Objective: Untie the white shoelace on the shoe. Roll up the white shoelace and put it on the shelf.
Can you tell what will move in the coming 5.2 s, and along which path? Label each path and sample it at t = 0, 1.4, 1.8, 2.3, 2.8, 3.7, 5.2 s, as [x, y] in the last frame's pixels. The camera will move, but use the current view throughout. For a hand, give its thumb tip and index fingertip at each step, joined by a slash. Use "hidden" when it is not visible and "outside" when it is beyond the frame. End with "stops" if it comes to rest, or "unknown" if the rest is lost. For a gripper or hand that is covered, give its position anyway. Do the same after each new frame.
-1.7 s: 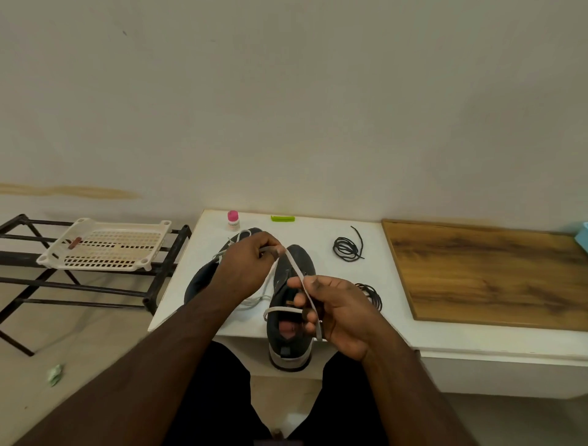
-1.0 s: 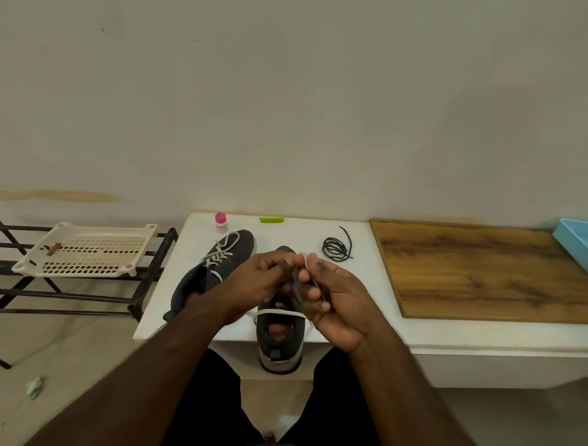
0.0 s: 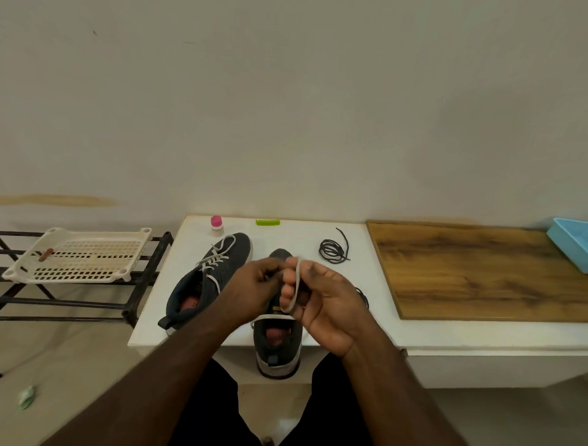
loose white shoelace: [296, 290] [317, 255] [305, 290] [305, 281] [293, 286] [281, 298] [266, 233]
dark grey sneaker without lace: [277, 315] [277, 315] [277, 315] [277, 315] [277, 315] [277, 315] [270, 292]
left hand: [288, 276]/[298, 280] [305, 274]/[311, 279] [288, 262]/[298, 264] [301, 281]/[305, 283] [287, 275]/[301, 277] [270, 282]/[275, 287] [259, 225]/[259, 225]
right hand: [301, 263]/[284, 262] [329, 236]/[320, 230] [305, 269]/[287, 278] [311, 270]/[304, 285] [303, 264]/[297, 282] [291, 288]/[286, 279] [275, 280]/[272, 270]

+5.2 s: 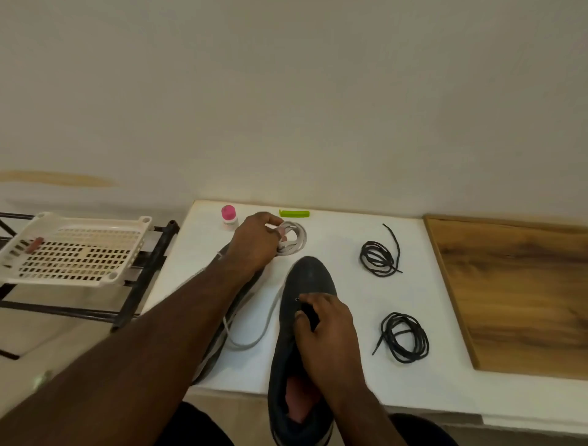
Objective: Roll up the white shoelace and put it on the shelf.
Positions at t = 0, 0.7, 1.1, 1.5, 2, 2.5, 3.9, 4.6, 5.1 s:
loose white shoelace: [291, 238] [318, 237] [323, 235] [317, 236] stops
dark grey sneaker without lace: [294, 348] [301, 319] [303, 315] [302, 348] [305, 369] [228, 333] [211, 335] stops
dark grey sneaker with white lace: [230, 317] [230, 317] [230, 317] [230, 317] [210, 316] [134, 250] [305, 360] [304, 361] [304, 365]
white shoelace threaded in sneaker: [246, 342] [246, 342] [246, 342] [246, 342] [246, 342] [246, 342] [246, 342] [304, 313] [307, 331]
left hand: [281, 226]/[282, 225] [308, 230]/[308, 228] [314, 222]/[314, 219] [252, 234]/[263, 220] [188, 324]/[190, 298] [113, 246]/[129, 230] [289, 330]/[283, 315] [289, 337]/[290, 330] [289, 346]/[290, 336]
right hand: [301, 312]/[298, 295] [300, 311]/[295, 300] [302, 311]/[295, 299] [299, 306]/[298, 297] [314, 371]/[334, 329] [258, 335]/[265, 303] [308, 364]/[324, 333] [337, 341]/[331, 338] [345, 278]/[341, 267]

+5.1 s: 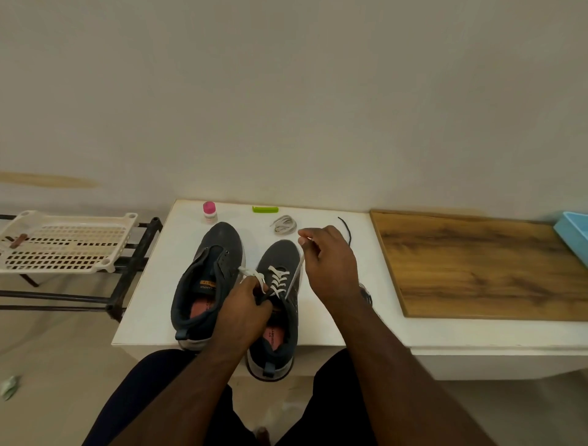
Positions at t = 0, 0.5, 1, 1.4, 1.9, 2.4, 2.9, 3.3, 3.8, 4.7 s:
left hand: [266, 300]/[266, 292] [240, 271]/[227, 254] [277, 296]/[286, 284] [263, 286]/[274, 279] [269, 294]/[281, 270] [240, 269]/[248, 271] [262, 286]/[270, 290] [279, 295]/[285, 281] [248, 276]/[256, 281] [254, 279]/[247, 256]
right hand: [305, 240]/[302, 233] [291, 292]/[301, 280] [286, 306]/[297, 289] [285, 302]/[297, 289] [283, 303]/[294, 290] [284, 305]/[294, 292] [283, 305]/[293, 292] [280, 300]/[293, 290] [286, 306]/[295, 289] [282, 307]/[290, 289]

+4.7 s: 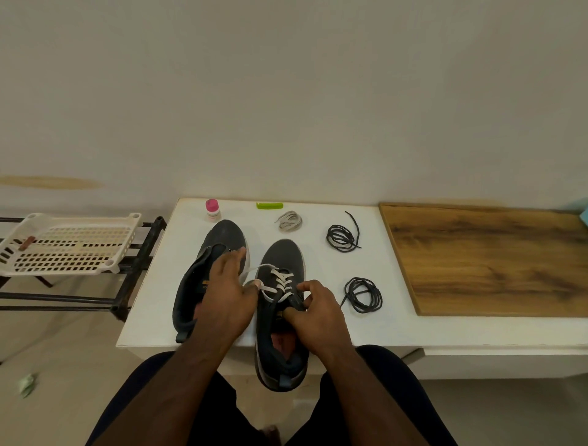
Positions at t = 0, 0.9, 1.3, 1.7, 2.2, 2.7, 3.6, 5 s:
left hand: [256, 280]/[248, 255] [273, 300]/[267, 307] [271, 301]/[265, 309] [272, 299]/[266, 307] [273, 300]/[267, 310] [273, 301]/[266, 308] [274, 303]/[267, 303] [271, 284]/[276, 287]
right hand: [286, 308]/[294, 289] [284, 300]/[281, 284] [286, 300]/[282, 299] [286, 299]/[284, 298] [304, 287]/[301, 287] [310, 281]/[307, 278] [314, 288]/[311, 269] [299, 305]/[306, 298]

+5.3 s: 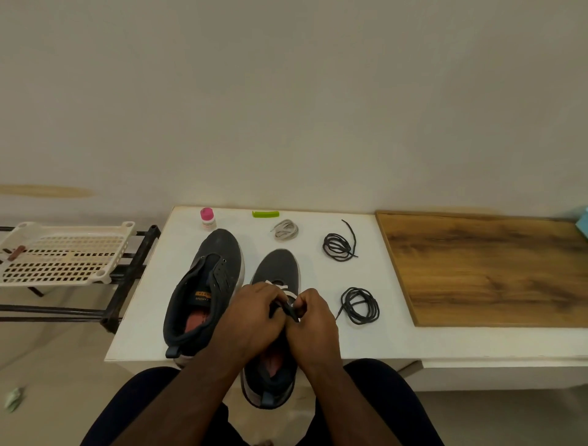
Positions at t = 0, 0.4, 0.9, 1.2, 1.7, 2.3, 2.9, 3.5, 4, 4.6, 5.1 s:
white shoelace threaded in sneaker: [284, 292] [289, 301] [279, 298] [284, 294] [281, 295] [282, 296] [281, 295] [279, 295] [270, 297] [278, 297] [273, 297]
left hand: [277, 308]/[286, 300] [277, 302]/[281, 304] [267, 301]/[277, 295] [278, 303]/[278, 307] [278, 302]/[273, 302] [277, 301]/[274, 299] [276, 298]/[275, 293] [272, 300]/[272, 297] [227, 290]/[232, 283] [262, 296]/[269, 296] [246, 289]/[254, 291]

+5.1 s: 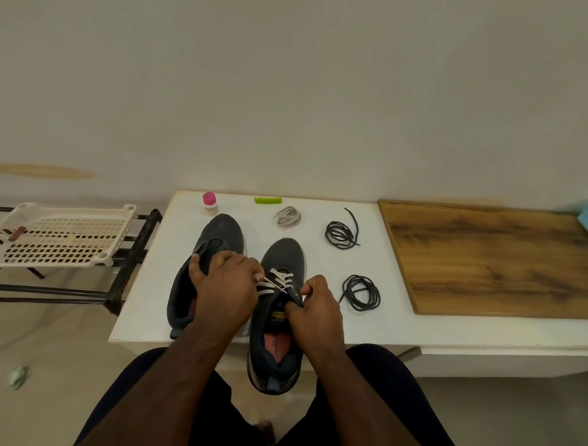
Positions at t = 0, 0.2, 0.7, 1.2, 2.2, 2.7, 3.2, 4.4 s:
left hand: [249, 273]/[257, 275] [229, 270]/[232, 255] [276, 294]/[266, 297] [266, 285]/[261, 292] stops
right hand: [292, 306]/[303, 297] [294, 306]/[304, 296] [287, 286]/[283, 275] [280, 291]/[280, 290] [285, 288]/[284, 293] [286, 290]/[281, 291] [291, 287]/[289, 292] [302, 287]/[295, 285]

